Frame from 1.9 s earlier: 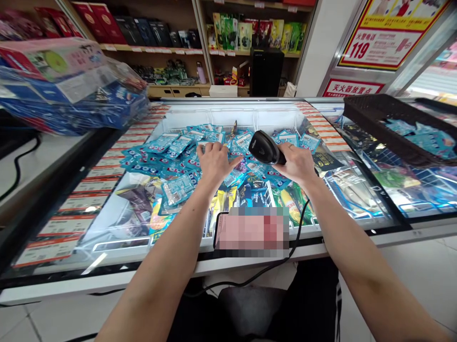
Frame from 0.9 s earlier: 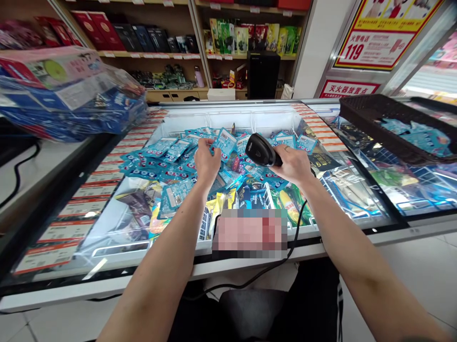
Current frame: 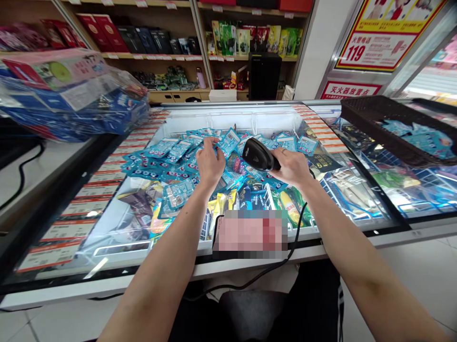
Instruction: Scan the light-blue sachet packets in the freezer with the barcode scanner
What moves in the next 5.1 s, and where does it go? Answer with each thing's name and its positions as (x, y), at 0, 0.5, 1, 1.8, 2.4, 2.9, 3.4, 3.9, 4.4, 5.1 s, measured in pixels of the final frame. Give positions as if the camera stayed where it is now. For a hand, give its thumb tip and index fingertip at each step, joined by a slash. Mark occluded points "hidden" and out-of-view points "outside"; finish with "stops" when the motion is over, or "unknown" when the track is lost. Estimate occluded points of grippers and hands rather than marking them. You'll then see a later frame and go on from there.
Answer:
light-blue sachet: hidden hidden hidden hidden hidden (237, 159) (232, 147) stops
left hand: (219, 151)/(218, 141) (219, 151)/(218, 141) (219, 150)/(217, 140) (235, 159)/(237, 157) (244, 164)/(245, 153) (241, 162)/(240, 160) (230, 148)/(228, 150) (222, 147)/(221, 140) stops

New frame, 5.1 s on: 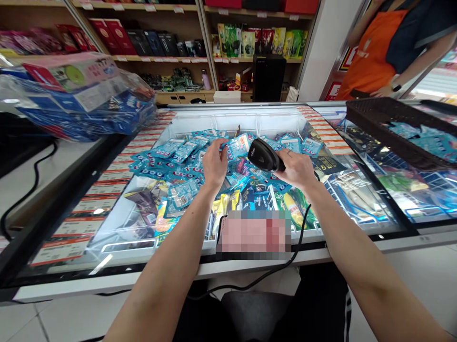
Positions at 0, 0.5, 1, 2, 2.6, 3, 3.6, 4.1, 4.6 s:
black barcode scanner: (264, 157) (269, 151) (272, 148) (272, 148) (273, 147) (272, 147) (271, 150) (269, 151) (265, 155)
light-blue sachet: hidden hidden hidden hidden hidden (242, 158) (240, 152) (239, 147) (236, 145)
left hand: (227, 148)/(228, 142) (221, 144)/(220, 139) (239, 159)/(242, 153) (249, 165)/(252, 159) (241, 156)/(243, 153) (244, 160)/(245, 150) unknown
right hand: (275, 166)/(275, 156) (277, 162)/(279, 154) (279, 158)/(282, 148) (281, 160)/(283, 150) (280, 160)/(284, 149) (280, 159)/(283, 149) (279, 160)/(281, 151) (278, 162)/(279, 153) (276, 165)/(276, 156)

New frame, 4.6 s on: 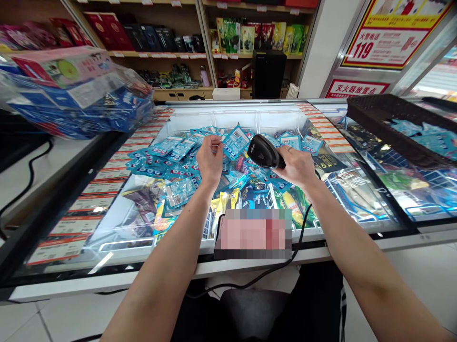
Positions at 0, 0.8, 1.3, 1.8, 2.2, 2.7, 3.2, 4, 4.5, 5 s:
black barcode scanner: (264, 153) (271, 146) (273, 145) (273, 144) (272, 145) (271, 145) (266, 152) (265, 154) (268, 151) (276, 166)
light-blue sachet: (235, 143) (221, 142) hidden hidden hidden hidden hidden hidden hidden hidden
light-blue sachet: hidden hidden hidden hidden (250, 159) (246, 151) (241, 147) (241, 147) (229, 145) hidden
left hand: (223, 145)/(221, 139) (211, 141)/(213, 140) (237, 158)/(238, 156) (247, 158)/(245, 159) (257, 166)/(247, 158) (239, 154)/(235, 147) (234, 149)/(228, 144) (232, 151)/(228, 144) (221, 145)/(215, 136) (243, 163)/(248, 155)
right hand: (275, 163)/(276, 153) (278, 158)/(282, 147) (280, 157)/(284, 146) (281, 157)/(283, 146) (280, 157)/(282, 148) (280, 158)/(282, 148) (276, 163)/(277, 153) (275, 164)/(276, 155) (279, 162)/(280, 153) (291, 173)/(285, 162)

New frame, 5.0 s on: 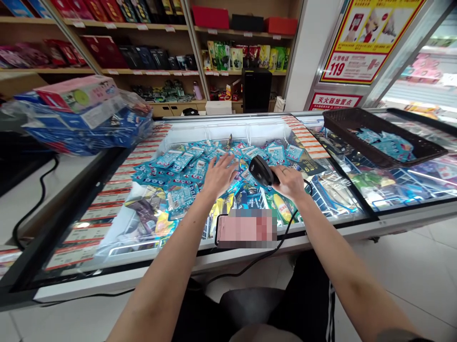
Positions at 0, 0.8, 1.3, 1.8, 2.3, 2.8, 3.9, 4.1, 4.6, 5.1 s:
black barcode scanner: (263, 172) (264, 172) (263, 169) (255, 160) (250, 167) (251, 168) (265, 159) (267, 158) (269, 157) (271, 154)
light-blue sachet: hidden (240, 172) (237, 161) (230, 157) (231, 159) (233, 159) (211, 156) (212, 159) (206, 164) (206, 164)
left hand: (236, 171)/(240, 164) (252, 180)/(241, 171) (233, 166)/(228, 158) (224, 160)/(223, 156) (224, 160)/(224, 155) (226, 160)/(226, 155) (206, 156)/(206, 151) (203, 159)/(204, 151) (237, 171)/(241, 166) (256, 174)/(248, 174)
right hand: (275, 178)/(270, 169) (275, 179)/(272, 171) (274, 177)/(272, 169) (265, 169)/(263, 158) (260, 176)/(258, 167) (260, 176)/(260, 169) (269, 168)/(275, 162) (271, 168)/(276, 161) (273, 167)/(279, 161) (276, 165)/(281, 161)

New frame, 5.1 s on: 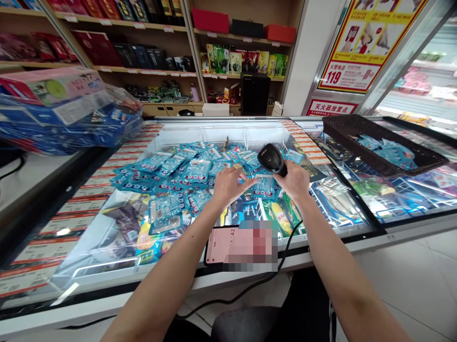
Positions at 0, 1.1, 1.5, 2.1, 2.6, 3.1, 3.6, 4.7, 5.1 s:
black barcode scanner: (271, 160) (263, 167) (259, 169) (259, 170) (261, 167) (263, 166) (269, 161) stops
light-blue sachet: (245, 177) (236, 165) (236, 166) (236, 165) (219, 156) hidden hidden hidden hidden
left hand: (255, 182)/(246, 181) (227, 167)/(227, 161) (227, 167)/(227, 161) (227, 168)/(227, 161) (211, 162)/(210, 152) (229, 175)/(235, 171) (228, 172)/(231, 168) (255, 175)/(250, 160) (250, 169)/(243, 161)
right hand: (277, 172)/(282, 167) (269, 177)/(273, 169) (266, 179)/(270, 172) (266, 180)/(269, 173) (268, 178)/(271, 171) (271, 176)/(274, 169) (273, 174)/(278, 167) (276, 170)/(282, 164) (276, 171)/(281, 165)

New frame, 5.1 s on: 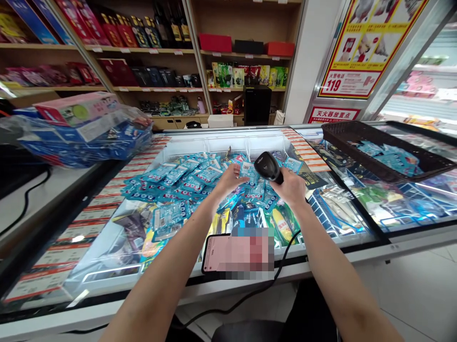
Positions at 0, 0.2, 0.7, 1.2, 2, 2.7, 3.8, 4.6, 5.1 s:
black barcode scanner: (268, 167) (267, 168) (253, 181) (251, 183) (252, 183) (258, 175) (261, 173) (259, 176) (257, 178)
light-blue sachet: (243, 170) (237, 167) (233, 171) (232, 172) (232, 172) (220, 177) hidden hidden hidden
light-blue sachet: hidden hidden hidden hidden hidden hidden (240, 181) (236, 172) (236, 173)
left hand: (249, 178)/(242, 170) (233, 172)/(229, 164) (228, 176)/(225, 169) (229, 177)/(227, 170) (229, 177)/(226, 169) (218, 179)/(221, 170) (243, 187)/(237, 185) (231, 181)/(231, 167) (230, 181)/(229, 168)
right hand: (274, 179)/(279, 173) (271, 180)/(276, 173) (262, 190)/(262, 182) (259, 192)/(261, 184) (258, 192)/(261, 183) (264, 186)/(269, 179) (268, 184)/(271, 176) (265, 186)/(269, 180) (264, 188)/(268, 181)

